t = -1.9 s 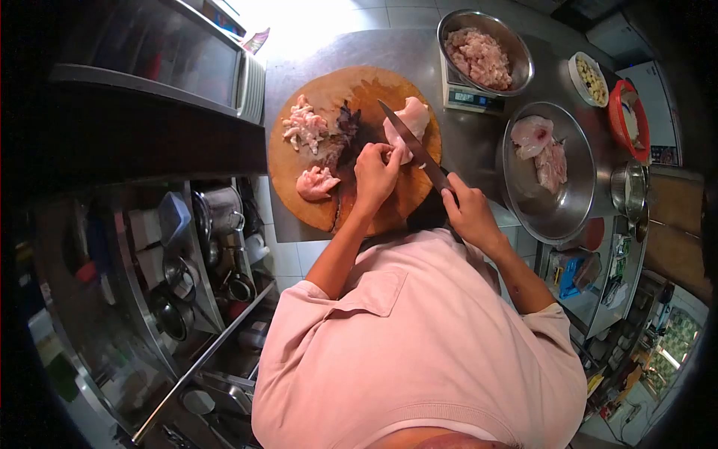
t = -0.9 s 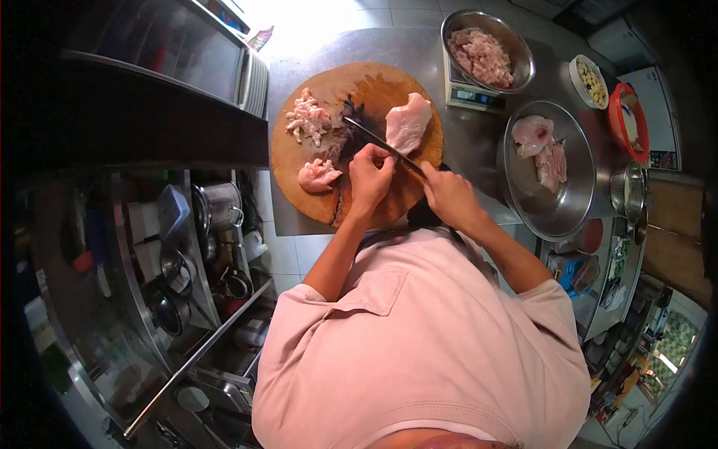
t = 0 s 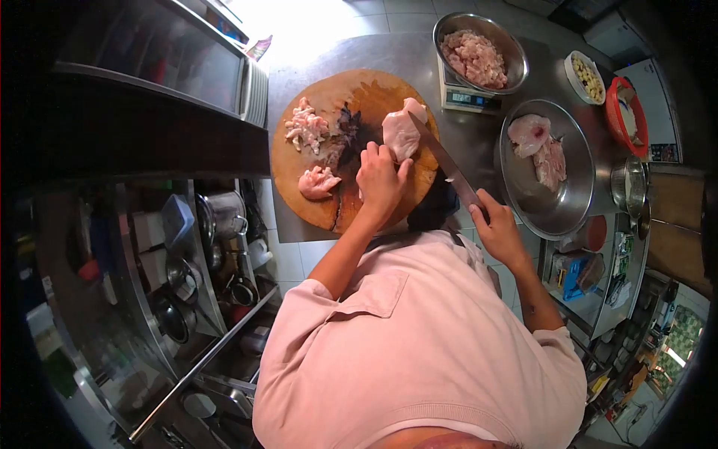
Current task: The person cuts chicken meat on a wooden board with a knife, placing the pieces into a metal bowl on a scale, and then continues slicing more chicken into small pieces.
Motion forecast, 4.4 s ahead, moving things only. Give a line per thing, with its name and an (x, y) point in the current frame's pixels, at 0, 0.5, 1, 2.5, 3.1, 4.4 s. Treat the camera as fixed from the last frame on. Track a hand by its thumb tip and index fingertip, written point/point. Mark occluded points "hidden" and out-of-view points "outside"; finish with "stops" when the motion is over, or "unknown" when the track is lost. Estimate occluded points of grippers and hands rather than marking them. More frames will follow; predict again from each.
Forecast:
chef's knife with black handle: (448, 166) (440, 165) (427, 159) (408, 161) (382, 149) (433, 162)
raw chicken breast: (403, 130) (391, 126) (393, 127) (401, 148) (398, 143) (401, 151)
left hand: (408, 161)/(392, 159) (364, 137)/(362, 142) (369, 134)/(369, 136) (362, 142)/(363, 144) (361, 142)/(360, 145) (393, 156)/(381, 158)
right hand: (472, 204)/(478, 201) (468, 202)/(474, 201) (456, 190)/(463, 189) (441, 180)/(443, 176) (406, 158)/(398, 148) (469, 192)/(475, 191)

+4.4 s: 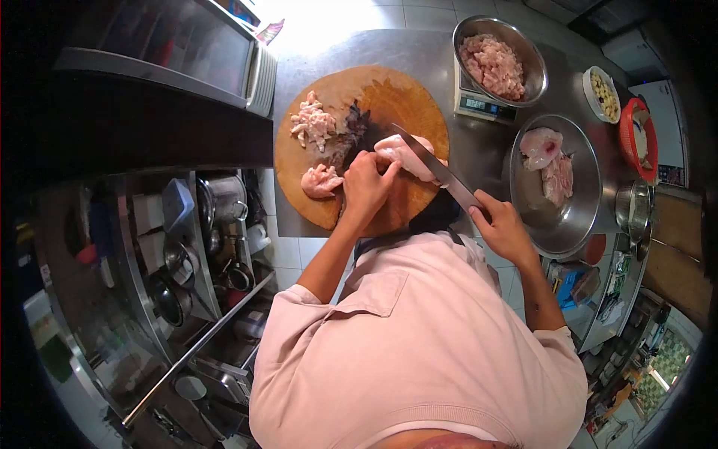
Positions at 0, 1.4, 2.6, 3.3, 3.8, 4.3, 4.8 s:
chef's knife with black handle: (441, 172) (435, 177) (410, 170) (437, 199) (451, 214) (447, 201) (471, 188)
left hand: (400, 161)/(387, 161) (394, 147)/(394, 149) (388, 156)/(388, 150) (388, 154)/(385, 149) (387, 159)/(379, 152) (327, 115)/(323, 106) (422, 174)/(434, 152)
right hand: (474, 206)/(480, 206) (464, 207)/(468, 208) (436, 202)/(441, 195) (466, 235)/(469, 227) (478, 241)/(482, 239) (472, 232)/(476, 229) (481, 218)/(488, 221)

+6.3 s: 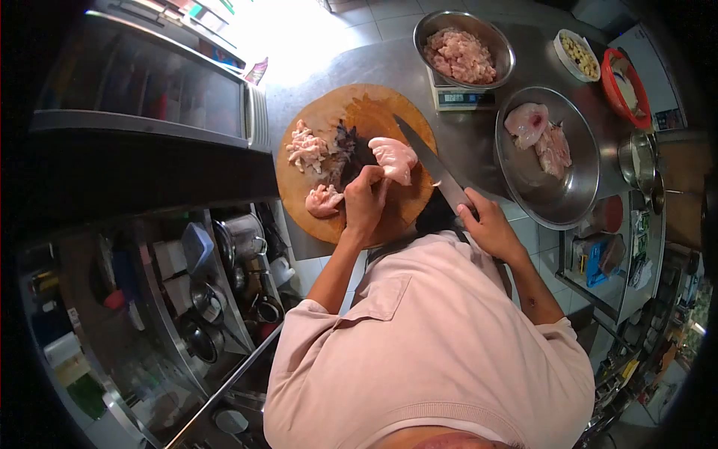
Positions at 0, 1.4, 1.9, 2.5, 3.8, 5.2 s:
chef's knife with black handle: (440, 174) (424, 179) (417, 172) (427, 168) (446, 172) (452, 175)
left hand: (392, 176)/(384, 167) (310, 144)/(296, 137) (401, 177)/(403, 177) (315, 151)/(304, 139) (383, 139)/(377, 125) (378, 155)/(383, 130)
right hand: (462, 203)/(471, 204) (449, 208)/(457, 209) (438, 203)/(440, 205) (446, 197)/(452, 203) (463, 208)/(468, 200) (469, 215)/(469, 194)

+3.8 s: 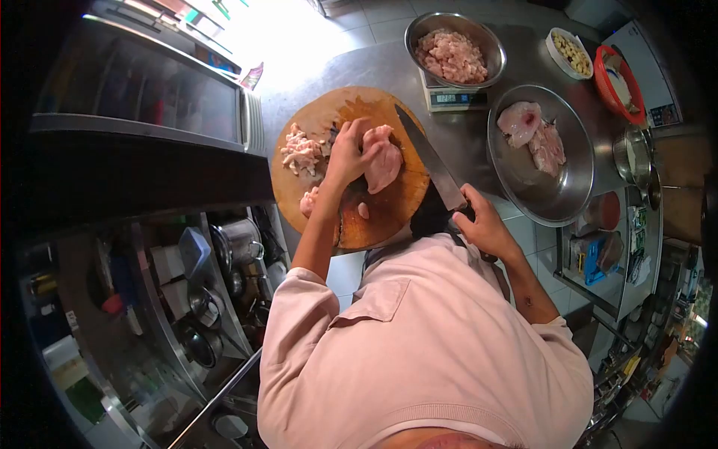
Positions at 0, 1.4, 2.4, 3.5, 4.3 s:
chef's knife with black handle: (439, 172) (445, 175) (418, 184) (404, 179) (399, 210)
raw chicken breast: (383, 158) (379, 166) (394, 175) (396, 178) (395, 187)
left hand: (376, 141)/(370, 127) (371, 157)/(376, 131) (391, 183)/(377, 153) (393, 192)/(384, 161) (391, 195)/(384, 166)
right hand: (457, 207)/(461, 199) (463, 214)/(463, 193) (440, 208)/(442, 216) (421, 204)/(422, 209) (422, 228)/(423, 235)

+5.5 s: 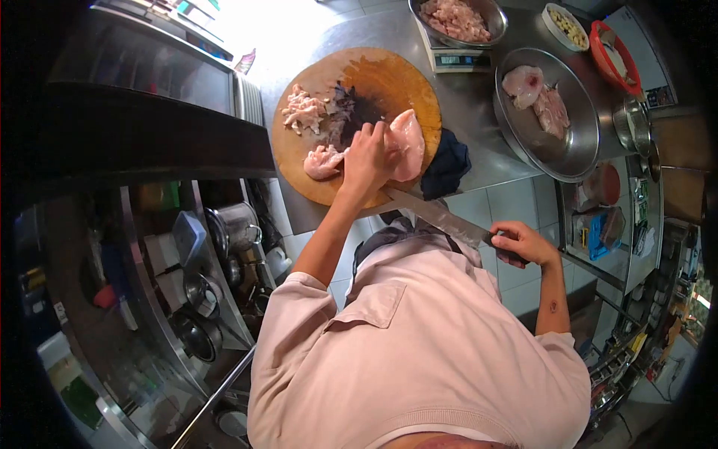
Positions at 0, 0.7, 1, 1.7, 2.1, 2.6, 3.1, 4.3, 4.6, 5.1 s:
chef's knife with black handle: (453, 223) (462, 177) (454, 157) (437, 112) (436, 126) (430, 133) (436, 167) (429, 178) (431, 189) (418, 196)
raw chicken breast: (405, 146) (406, 146) (421, 140) (424, 145) (424, 138) (425, 130) (424, 134) (424, 138) (424, 138) (422, 144)
left hand: (397, 146)/(387, 132) (393, 119)/(377, 94) (427, 147)/(414, 113) (428, 128)/(421, 98) (428, 125)/(422, 96) (427, 128)/(420, 98) (426, 123)/(414, 93) unknown
right hand: (493, 236)/(493, 242) (495, 205)/(493, 212) (476, 186)/(474, 193) (454, 143)/(451, 119) (458, 157)/(451, 133) (448, 154)/(440, 132) (462, 190)/(452, 166) (449, 194)/(438, 171) (457, 206)/(445, 184) (452, 211)/(440, 190)

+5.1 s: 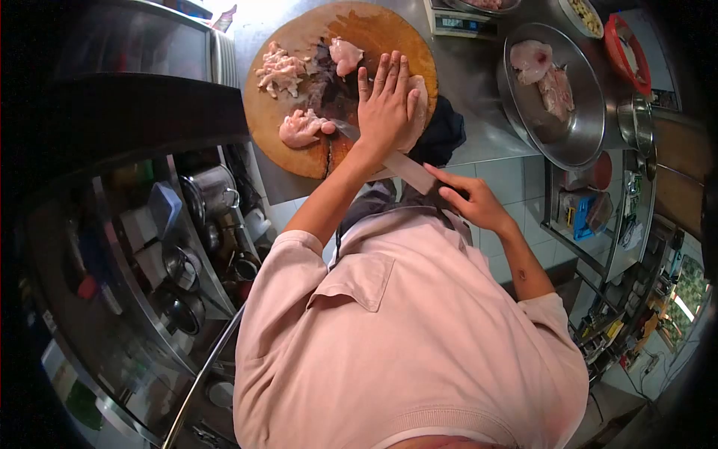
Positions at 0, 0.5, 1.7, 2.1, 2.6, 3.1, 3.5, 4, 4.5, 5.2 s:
chef's knife with black handle: (406, 169) (480, 194) (440, 132) (412, 115) (445, 137) (481, 129) (464, 125) (449, 122) (411, 94) (458, 129)
raw chicken breast: (414, 111) (406, 110) (404, 109) (402, 102) (404, 102) (411, 96) (397, 92) stops
broad thin chicken slice: hidden (383, 118) (340, 47) stops
left hand: (416, 89)/(404, 57) (400, 112)/(386, 82) (415, 134)/(389, 101) (409, 130)/(391, 107) (399, 120)/(386, 100) (397, 114)/(405, 86) (403, 108)/(399, 91) stops
right hand: (443, 188)/(431, 164) (520, 220)/(504, 198) (476, 160)/(479, 156) (447, 144)/(449, 135) (488, 170)/(486, 157) (498, 149)/(491, 159) (489, 155)/(494, 157) (484, 151)/(487, 146) (448, 122)/(452, 117) (495, 161)/(496, 153)

